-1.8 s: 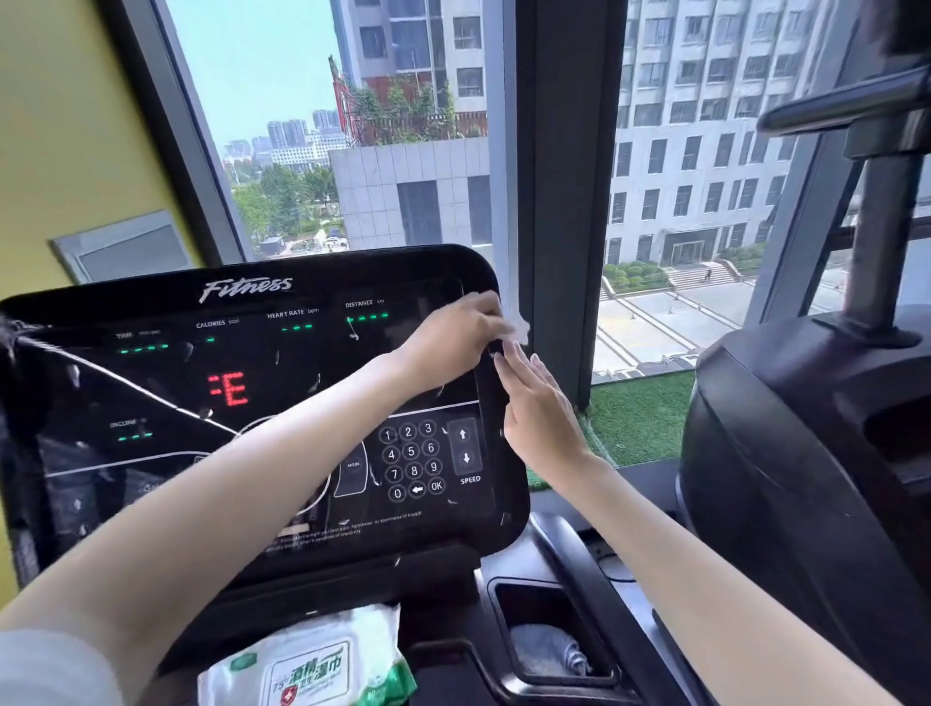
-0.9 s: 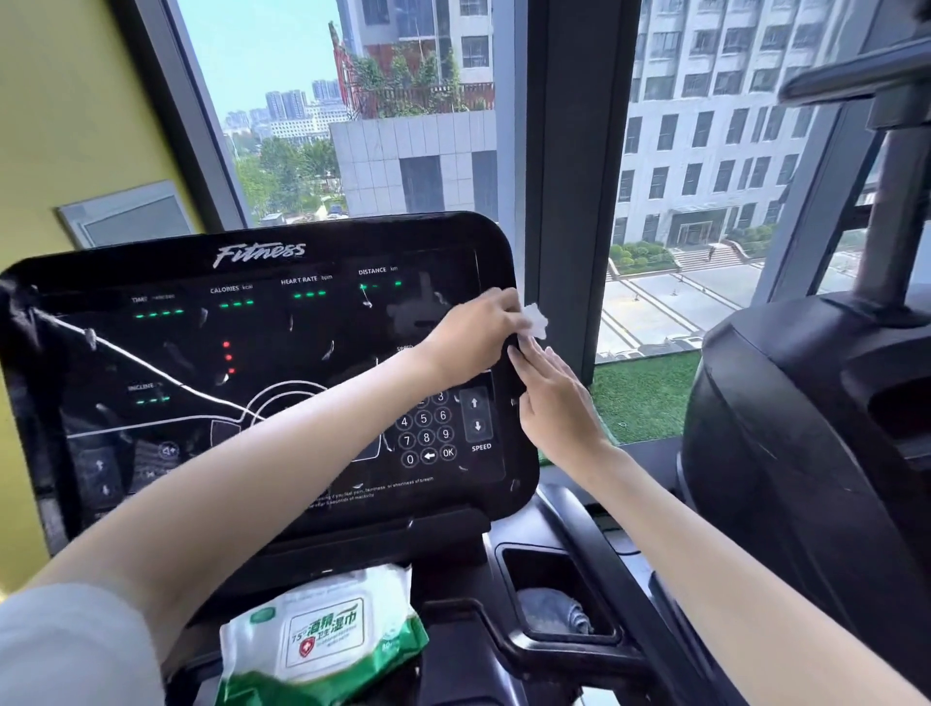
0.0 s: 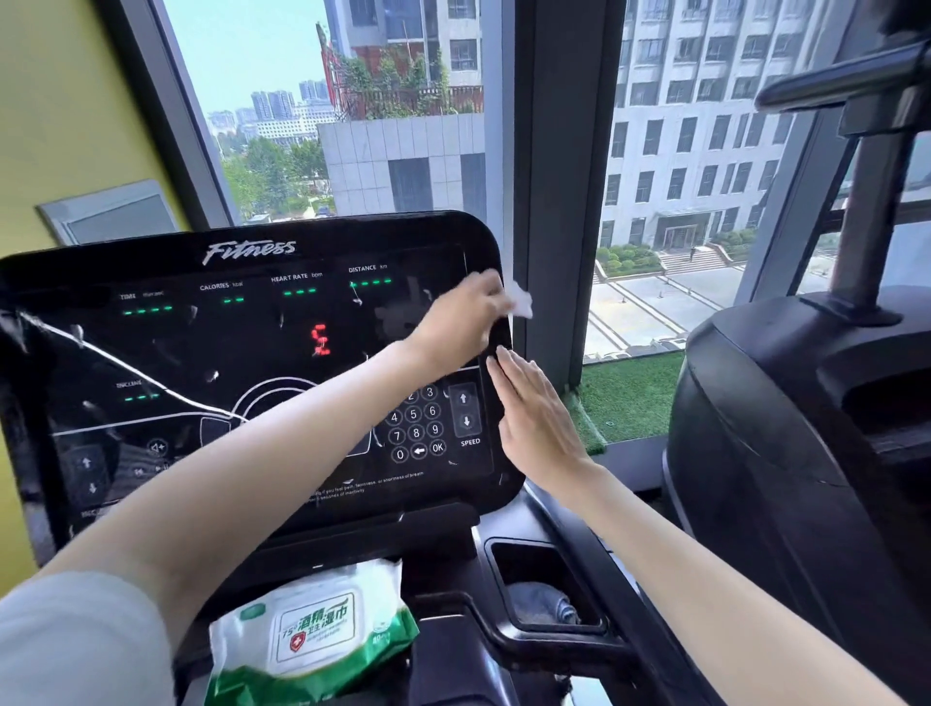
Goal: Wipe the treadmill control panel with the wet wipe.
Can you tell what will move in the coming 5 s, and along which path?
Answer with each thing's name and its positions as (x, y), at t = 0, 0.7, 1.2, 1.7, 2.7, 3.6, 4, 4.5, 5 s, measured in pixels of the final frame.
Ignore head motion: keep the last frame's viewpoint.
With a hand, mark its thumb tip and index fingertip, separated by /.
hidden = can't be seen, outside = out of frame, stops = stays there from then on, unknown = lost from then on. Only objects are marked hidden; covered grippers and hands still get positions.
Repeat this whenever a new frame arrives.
white wet wipe: (518, 300) (534, 356) (522, 324) (521, 367) (521, 403) (513, 482) (519, 517) (499, 499) (426, 460)
left hand: (481, 313)/(509, 305) (493, 351)/(529, 354) (484, 347)/(511, 339) (478, 379)/(511, 374) (487, 422)/(509, 411) (470, 487)/(495, 492) (491, 516)/(507, 515) (493, 501)/(504, 479) (421, 468)/(422, 471)
right hand: (514, 414)/(496, 361) (526, 485)/(509, 424) (524, 511)/(508, 430) (541, 498)/(510, 443) (555, 497)/(536, 471) (557, 493)/(536, 429) (552, 488)/(534, 431) (507, 490)/(510, 477) (533, 468)/(516, 455)

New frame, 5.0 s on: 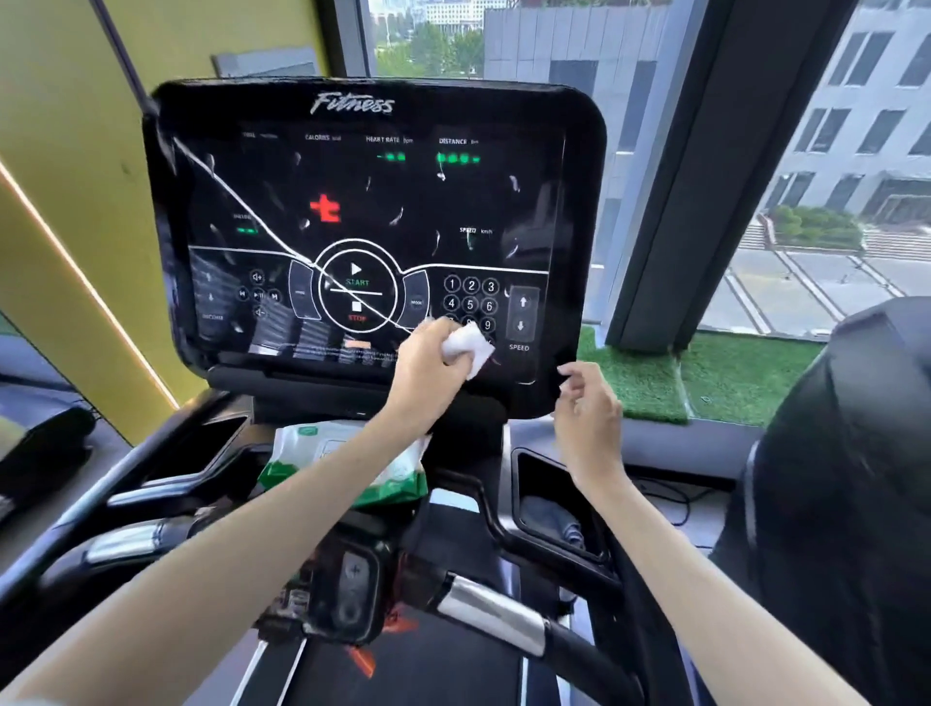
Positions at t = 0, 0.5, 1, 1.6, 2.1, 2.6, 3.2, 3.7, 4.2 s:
white wet wipe: (467, 346) (555, 422) (541, 371) (529, 399) (535, 389) (437, 386) (262, 361) (178, 383) (220, 351)
left hand: (461, 354)/(459, 354) (521, 416)/(539, 415) (505, 379)/(523, 372) (502, 388)/(508, 390) (496, 388)/(513, 391) (391, 388)/(423, 380) (225, 351)/(272, 351) (144, 375)/(182, 374) (188, 358)/(215, 360)
right hand: (574, 389)/(560, 371) (602, 407)/(590, 363) (593, 400)/(585, 365) (579, 408)/(586, 356) (561, 408)/(566, 351) (484, 403)/(470, 359) (329, 383)/(312, 352) (272, 391)/(256, 368) (296, 394)/(280, 363)

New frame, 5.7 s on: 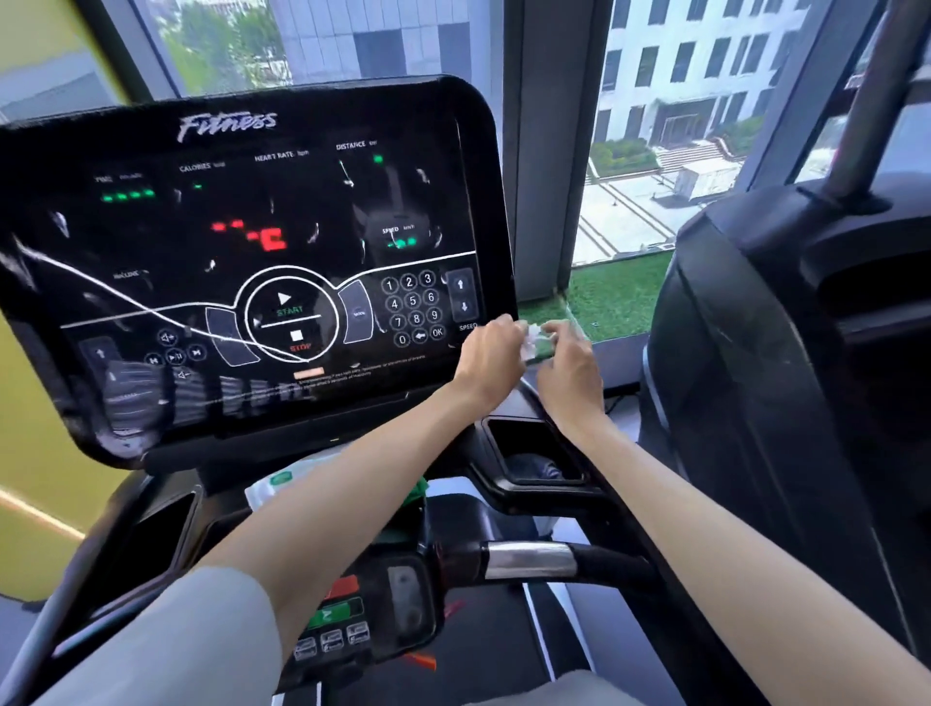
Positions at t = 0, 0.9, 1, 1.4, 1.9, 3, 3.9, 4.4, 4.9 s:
white wet wipe: (531, 341) (157, 309) (126, 335) outside (119, 239) (103, 206) (164, 193) (87, 171) (159, 191)
left hand: (506, 340)/(517, 338) (147, 297)/(164, 296) (119, 320)/(134, 317) outside (89, 273)/(97, 251) (95, 250)/(102, 204) (136, 258)/(161, 192) (99, 242)/(97, 171) (125, 251)/(154, 189)
right hand: (559, 362)/(547, 329) (190, 314)/(182, 295) (198, 310)/(174, 301) (162, 281)/(110, 225) (205, 295)/(144, 235) (213, 303)/(159, 244) (280, 267)/(225, 200) stops

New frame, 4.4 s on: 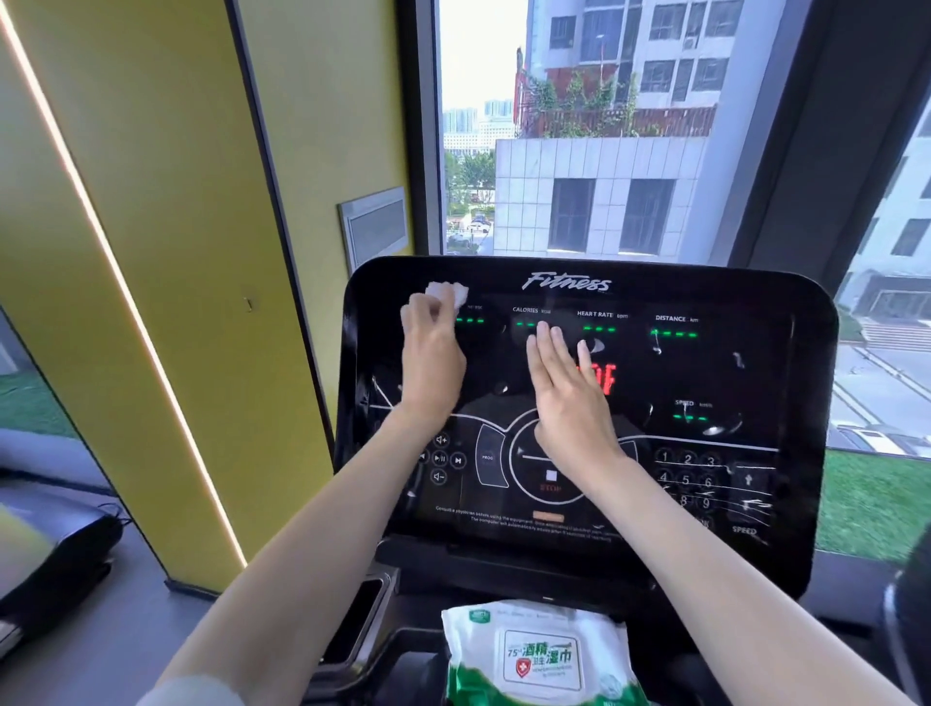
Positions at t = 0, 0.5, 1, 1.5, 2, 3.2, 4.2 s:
white wet wipe: (447, 296) (489, 320) (439, 314) (478, 326) (494, 309) (531, 303) (567, 305)
left hand: (430, 349)/(452, 297) (443, 359)/(486, 318) (421, 365)/(448, 316) (441, 367)/(478, 323) (473, 349)/(492, 323) (514, 335)/(529, 308) (547, 341)/(563, 317)
right hand: (564, 408)/(539, 339) (567, 406)/(540, 340) (566, 407)/(539, 342) (565, 406)/(539, 340) (567, 410)/(541, 339) (640, 440)/(619, 364) (692, 435)/(674, 357)

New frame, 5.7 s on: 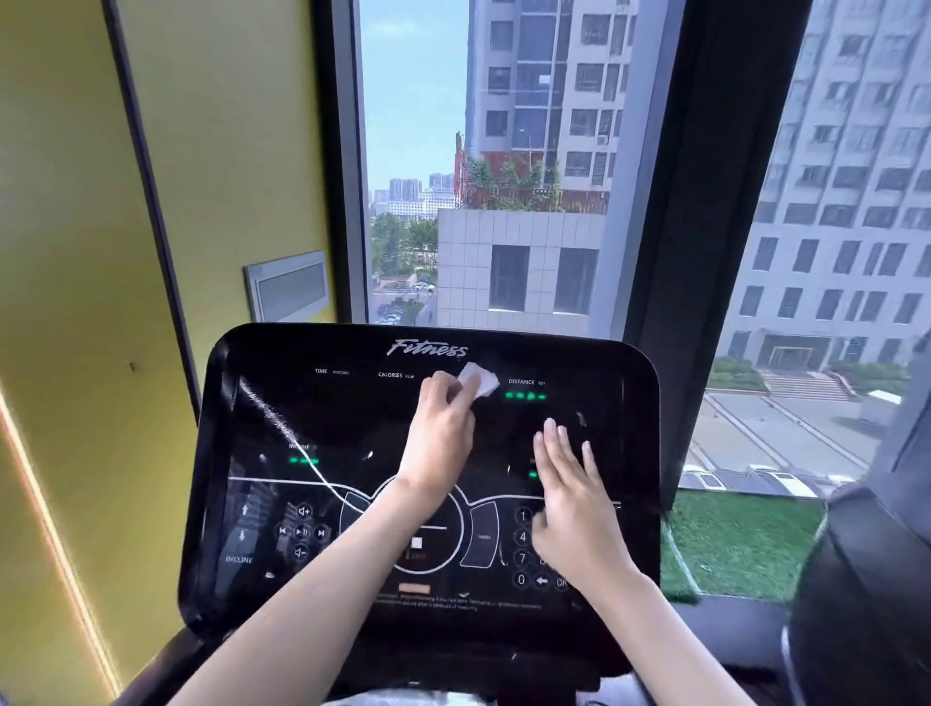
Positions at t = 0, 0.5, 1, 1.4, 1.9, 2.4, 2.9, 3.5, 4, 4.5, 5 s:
white wet wipe: (477, 380) (511, 386) (560, 414) (581, 381) (590, 377) (586, 388) (605, 457) (591, 436) (389, 401) (314, 438) (242, 435)
left hand: (449, 418)/(474, 386) (482, 424)/(511, 392) (517, 427)/(547, 413) (531, 411)/(575, 379) (539, 400)/(582, 384) (541, 406)/(580, 385) (559, 452)/(590, 440) (545, 470)/(575, 428) (357, 434)/(388, 394) (280, 485)/(304, 432) (237, 476)/(244, 430)
right hand: (554, 524)/(544, 439) (549, 503)/(545, 421) (575, 561)/(578, 475) (576, 561)/(579, 470) (574, 548)/(579, 461) (578, 571)/(588, 483) (578, 582)/(589, 497) (564, 572)/(585, 495) (443, 536)/(441, 458) (427, 524)/(416, 455) (426, 509)/(422, 454)

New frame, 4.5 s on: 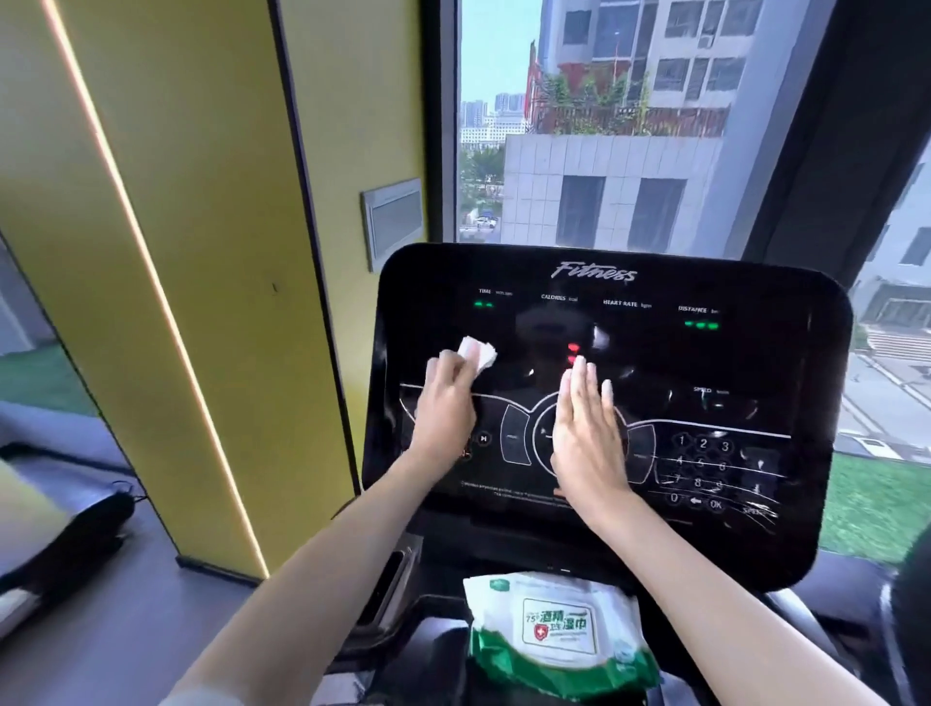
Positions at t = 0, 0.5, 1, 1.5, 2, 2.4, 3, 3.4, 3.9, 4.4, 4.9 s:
white wet wipe: (477, 354) (414, 347) (520, 381) (486, 346) (521, 352) (489, 345) (496, 347) (552, 345) (654, 389) (609, 357) (704, 398)
left hand: (447, 394)/(470, 348) (410, 383)/(416, 343) (479, 409)/(519, 372) (472, 396)/(488, 342) (486, 388)/(515, 340) (484, 385)/(491, 338) (488, 373)/(493, 335) (541, 374)/(553, 335) (625, 402)/(648, 369) (574, 393)/(606, 351) (665, 423)/(695, 384)
right hand: (586, 439)/(578, 376) (592, 425)/(583, 375) (587, 413)/(582, 374) (588, 408)/(584, 369) (649, 426)/(620, 384) (676, 462)/(638, 400) (659, 472)/(637, 407) (656, 470)/(635, 405) (713, 497)/(698, 430) (709, 500)/(694, 427) (741, 508)/(716, 435)

